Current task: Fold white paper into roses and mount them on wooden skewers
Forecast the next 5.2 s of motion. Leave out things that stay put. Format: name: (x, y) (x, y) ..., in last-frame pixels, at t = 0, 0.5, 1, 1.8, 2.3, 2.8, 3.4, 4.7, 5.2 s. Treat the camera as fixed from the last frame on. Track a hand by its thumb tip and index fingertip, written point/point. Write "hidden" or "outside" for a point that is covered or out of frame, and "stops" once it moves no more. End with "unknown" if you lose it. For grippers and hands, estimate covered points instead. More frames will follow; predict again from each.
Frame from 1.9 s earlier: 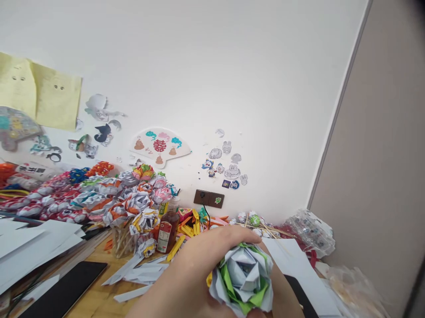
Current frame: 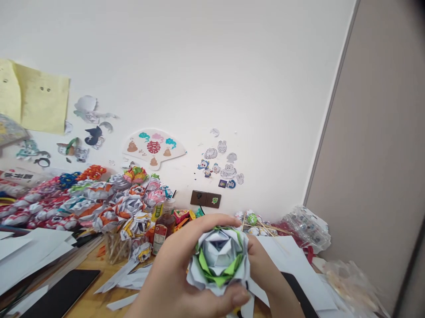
green and white paper rose on a wooden skewer: (220, 259) (210, 218) (210, 216) (197, 200) (197, 200) (200, 203) (204, 205) (209, 233) (221, 223)
left hand: (249, 288)/(237, 223) (229, 228)/(207, 191) (230, 228)/(215, 199) (189, 197)/(215, 196) (202, 202)/(212, 195) (210, 207)/(214, 199) (218, 210)/(219, 200) unknown
right hand: (229, 248)/(225, 259) (237, 235)/(231, 250) (233, 235)/(227, 252) (238, 232)/(235, 249) (249, 237)/(248, 253) (247, 243)/(249, 269) (250, 243)/(252, 268) (225, 233)/(218, 225) (223, 238)/(216, 238)

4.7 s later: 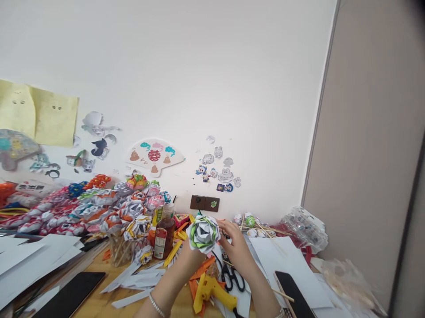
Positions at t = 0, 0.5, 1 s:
green and white paper rose on a wooden skewer: (203, 233) (214, 224) (228, 218)
right hand: (217, 232)/(212, 226) (215, 237)/(209, 237) (220, 233)/(219, 244)

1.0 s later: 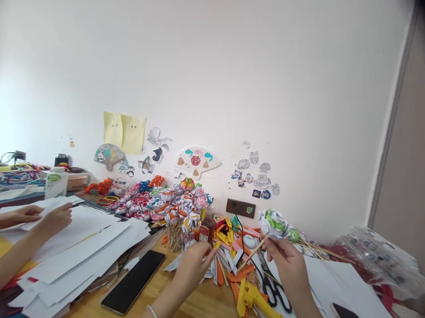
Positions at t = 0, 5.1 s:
green and white paper rose on a wooden skewer: (273, 224) (200, 211)
bunch of multicolored paper roses on skewers: (185, 229) (178, 216)
left hand: (214, 250)/(214, 259) (181, 232)/(176, 229)
right hand: (265, 238)/(264, 250) (200, 219)/(207, 210)

